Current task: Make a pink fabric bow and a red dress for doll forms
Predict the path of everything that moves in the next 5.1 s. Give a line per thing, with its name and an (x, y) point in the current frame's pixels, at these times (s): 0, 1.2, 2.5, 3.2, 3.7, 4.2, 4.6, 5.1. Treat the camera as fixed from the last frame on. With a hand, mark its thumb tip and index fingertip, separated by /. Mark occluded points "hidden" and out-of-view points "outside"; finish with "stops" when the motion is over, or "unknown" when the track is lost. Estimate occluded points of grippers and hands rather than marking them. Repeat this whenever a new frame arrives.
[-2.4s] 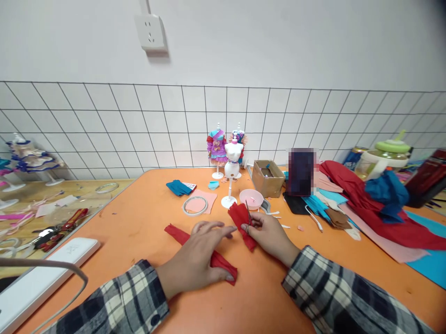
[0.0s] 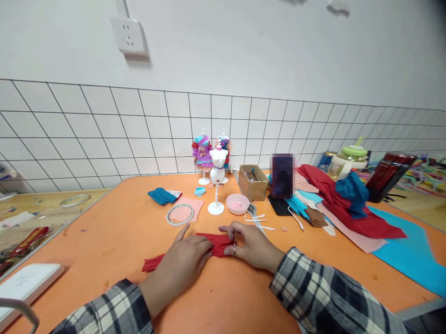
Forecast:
small metal scissors: (234, 245) (223, 250) (222, 255) (218, 266) (216, 262) (215, 265) (216, 266) (221, 274)
short folded red fabric strip: (215, 240) hidden (201, 223) stops
long pleated red fabric strip: (188, 256) (197, 275) (193, 245) (200, 239) (202, 241) (204, 248) (196, 256) (194, 252)
left hand: (209, 251)/(213, 255) (223, 270)/(216, 281) (202, 234)/(198, 248) (206, 237)/(200, 246) (209, 240)/(206, 247) (212, 248)/(201, 256) (214, 248)/(202, 259) (204, 262)/(206, 239)
right hand: (225, 253)/(232, 243) (218, 269)/(208, 257) (211, 268)/(210, 276) (203, 279)/(207, 275) (203, 280)/(209, 282) (202, 281)/(212, 289) (203, 283)/(214, 292) (215, 303)/(208, 308)

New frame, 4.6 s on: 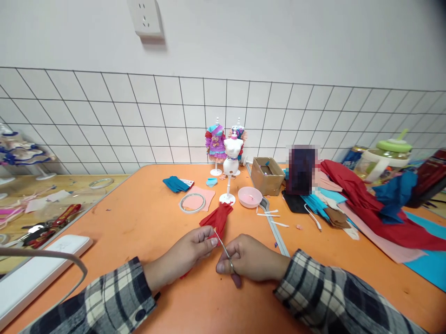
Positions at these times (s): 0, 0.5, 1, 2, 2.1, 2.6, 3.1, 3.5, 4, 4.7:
small metal scissors: (226, 255) (231, 264) (237, 247) (226, 250) (226, 251) (229, 248) (247, 225) (246, 236) (246, 229) (244, 228)
long pleated red fabric strip: (208, 244) (205, 240) (199, 245) (215, 242) (215, 240) (219, 240) (188, 230) (176, 202) (169, 222) (176, 219)
rectangular red fabric piece: (220, 221) hidden hidden hidden hidden hidden (200, 232) (196, 253) stops
left hand: (225, 239)/(213, 247) (215, 251)/(217, 229) (212, 231)/(215, 248) (219, 238)/(217, 255) (219, 239)/(221, 252) (221, 241)/(214, 260) (199, 206)/(199, 223) (180, 196)/(183, 195) (178, 207)/(170, 212) (184, 203)/(187, 203)
right hand: (214, 270)/(223, 279) (226, 291)/(217, 293) (237, 250)/(221, 270) (234, 251)/(214, 278) (234, 254)/(216, 279) (234, 247)/(211, 272) (241, 242)/(244, 229) (241, 254)/(246, 231) (246, 246)/(253, 235) (245, 243)/(251, 233)

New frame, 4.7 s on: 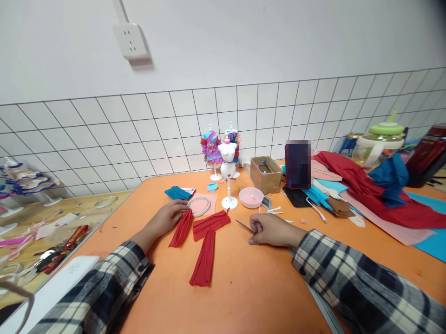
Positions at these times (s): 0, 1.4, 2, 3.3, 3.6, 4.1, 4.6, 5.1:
small metal scissors: (248, 229) (255, 221) hidden hidden (251, 219) stops
short folded red fabric strip: (211, 224) (218, 220) (196, 213) (171, 235) stops
long pleated red fabric strip: (181, 228) (179, 214) stops
rectangular red fabric piece: (204, 260) (204, 260) (235, 228) (226, 276) (223, 268) (221, 264) (226, 266) (226, 264)
thin white tape roll: (199, 206) (179, 206) stops
left hand: (187, 211)/(190, 211) (213, 244)/(207, 235) (199, 220)/(200, 208) (227, 271)/(238, 247) (222, 264)/(230, 233) (206, 237)/(208, 223) (208, 241)/(207, 242) (207, 242)/(206, 242)
right hand: (251, 244)/(256, 233) (256, 231)/(261, 228) (246, 227)/(245, 223) (256, 239)/(240, 221) (226, 276)/(222, 233) (236, 246)/(228, 227) (245, 241)/(246, 234) (250, 236)/(249, 234)

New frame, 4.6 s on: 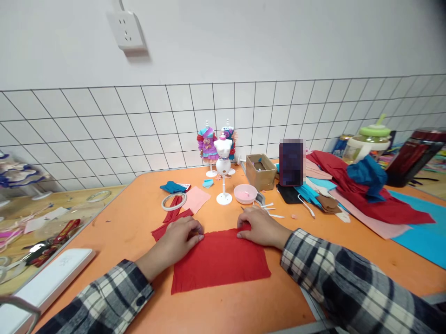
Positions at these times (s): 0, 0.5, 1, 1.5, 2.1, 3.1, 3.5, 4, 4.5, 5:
rectangular red fabric piece: (219, 259) (219, 257) (213, 255) (212, 252) (214, 264) (210, 267) (208, 273) (211, 271) (219, 260) (224, 253)
left hand: (202, 235)/(201, 236) (201, 236)/(200, 236) (191, 232)/(196, 238) (186, 229)/(194, 237) (224, 280)/(232, 241) (206, 234)/(211, 216) (211, 239)/(212, 248) (200, 240)/(192, 253) (192, 245)/(193, 237) (192, 241)/(191, 241)
right hand: (238, 235)/(239, 228) (243, 230)/(242, 229) (245, 229)/(240, 229) (246, 234)/(239, 235) (247, 239)/(245, 241) (236, 240)/(239, 238) (236, 243)/(236, 240) (242, 236)/(237, 229) (247, 227)/(243, 222) (249, 226)/(246, 222)

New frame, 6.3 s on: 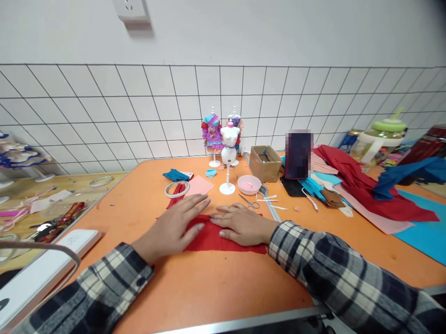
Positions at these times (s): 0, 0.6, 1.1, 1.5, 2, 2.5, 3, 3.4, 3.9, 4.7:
rectangular red fabric piece: (213, 235) (225, 238) (225, 238) (225, 238) (226, 240) (224, 240) (228, 235) (230, 217) (226, 230) (230, 222)
left hand: (201, 226)/(208, 203) (213, 251)/(216, 216) (218, 244)/(224, 216) (212, 242)/(221, 217) (218, 245)/(227, 221) (216, 247)/(226, 221) (231, 216)/(232, 193) (234, 198)/(230, 207) (233, 204)/(219, 218) (229, 200)/(231, 209)
right hand: (220, 234)/(208, 222) (231, 240)/(221, 212) (237, 226)/(230, 216) (241, 231)/(234, 230) (252, 223)/(250, 226) (257, 210)/(253, 209) (251, 211)/(246, 212) (237, 182)/(234, 168) (232, 201)/(232, 203) (234, 195)/(236, 198)

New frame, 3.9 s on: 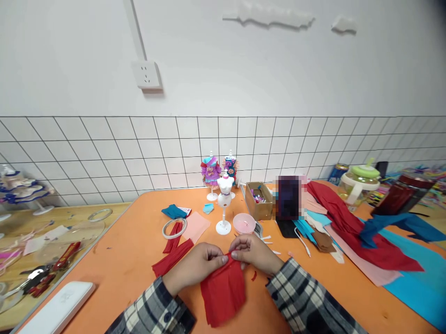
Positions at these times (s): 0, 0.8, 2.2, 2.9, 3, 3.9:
rectangular red fabric piece: (223, 289) (228, 276) (220, 284) (215, 290) (215, 290) (219, 290)
left hand: (230, 257)/(217, 271) (227, 250)/(228, 258) (225, 254)/(226, 256) (229, 254)/(229, 256) (229, 254)/(229, 257) (226, 255)/(227, 252)
right hand: (229, 254)/(230, 251) (231, 244)/(233, 245) (231, 254)/(232, 250) (231, 253)/(232, 252) (231, 252)/(232, 252) (229, 257)/(228, 256)

